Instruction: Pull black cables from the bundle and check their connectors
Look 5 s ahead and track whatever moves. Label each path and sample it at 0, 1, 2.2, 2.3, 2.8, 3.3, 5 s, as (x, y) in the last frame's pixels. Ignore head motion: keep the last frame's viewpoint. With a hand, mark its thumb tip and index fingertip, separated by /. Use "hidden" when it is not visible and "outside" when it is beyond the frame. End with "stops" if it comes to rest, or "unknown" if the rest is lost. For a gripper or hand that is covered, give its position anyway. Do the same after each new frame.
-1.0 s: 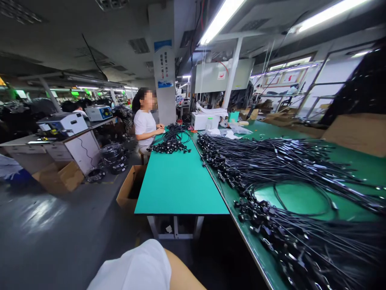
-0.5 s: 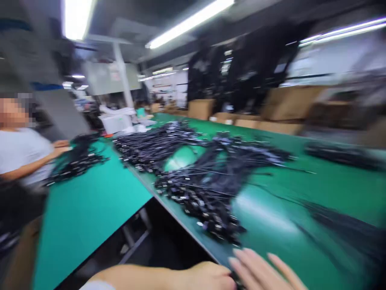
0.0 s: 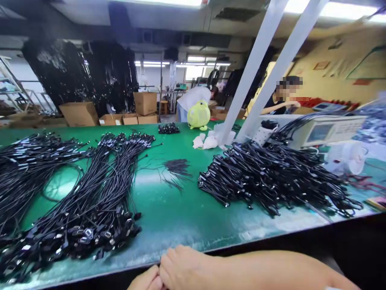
black cable with connectors: hidden (139, 229) (159, 245) (159, 242) (143, 240) (150, 240) (262, 141)
left hand: (164, 270)/(163, 284) (141, 227)/(143, 239) (160, 245)/(159, 256) (159, 245)/(162, 250) (127, 232)/(149, 233) (145, 245)/(157, 246) (171, 256)/(177, 254)
right hand: (167, 273)/(172, 275) (182, 187)/(185, 189) (160, 259)/(163, 251) (162, 252)/(167, 247) (144, 229)/(153, 240) (150, 239)/(161, 249) (248, 152)/(251, 152)

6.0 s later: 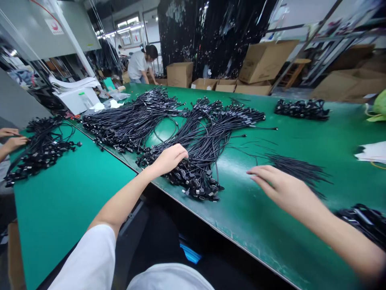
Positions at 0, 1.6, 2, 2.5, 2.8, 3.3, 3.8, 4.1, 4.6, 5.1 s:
black cable with connectors: hidden (230, 176) (224, 190) (215, 209) (227, 202) (234, 219) (239, 235) (240, 229) (247, 220) (250, 244)
left hand: (187, 154)/(188, 160) (209, 192)/(209, 196) (203, 189)/(215, 200) (219, 201)/(226, 202) (226, 214)/(222, 219) (219, 204)/(223, 219) (244, 240)/(237, 249) (248, 232)/(238, 249) (247, 233)/(241, 237) (256, 245)/(253, 259)
right hand: (254, 176)/(249, 173) (274, 257)/(262, 246) (287, 204)/(278, 196) (238, 247)/(236, 250) (260, 219)/(241, 203) (259, 201)/(243, 200) (261, 196)/(238, 201) (266, 192)/(238, 199) (279, 194)/(248, 200) (261, 200)/(255, 214)

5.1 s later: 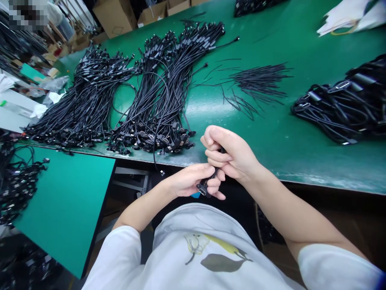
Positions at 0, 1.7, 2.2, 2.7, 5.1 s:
black cable with connectors: (212, 171) (204, 164) (203, 162) (201, 159) hidden
left hand: (217, 169)/(221, 180) (200, 163)/(201, 175) unknown
right hand: (209, 129)/(212, 144) (260, 110)/(265, 113) (261, 110)/(260, 114) (266, 104)/(266, 110) unknown

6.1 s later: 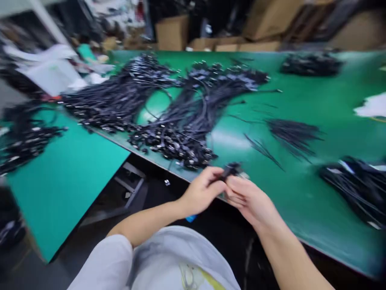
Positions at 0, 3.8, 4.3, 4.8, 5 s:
black cable with connectors: hidden (231, 185) (193, 160) (188, 164) (218, 185)
left hand: (229, 184)/(228, 174) (204, 208)/(215, 204) (160, 162)/(176, 169) (190, 161)/(194, 167) (224, 197)/(217, 201)
right hand: (225, 180)/(227, 199) (237, 222)/(230, 217) unknown

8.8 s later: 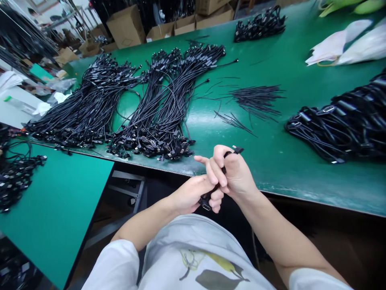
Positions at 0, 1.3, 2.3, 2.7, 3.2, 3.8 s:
black cable with connectors: (217, 181) (202, 155) (209, 176) (212, 181) (217, 162) (216, 154)
left hand: (219, 177)/(224, 190) (201, 156)/(203, 167) (208, 178)/(207, 187) (212, 181)/(207, 190) (214, 162)/(211, 175) (217, 154)/(218, 164)
right hand: (232, 151)/(221, 167) (216, 161)/(212, 143) (214, 178)/(211, 174) (216, 183)/(221, 188) (272, 100)/(266, 107) (268, 110)/(264, 115)

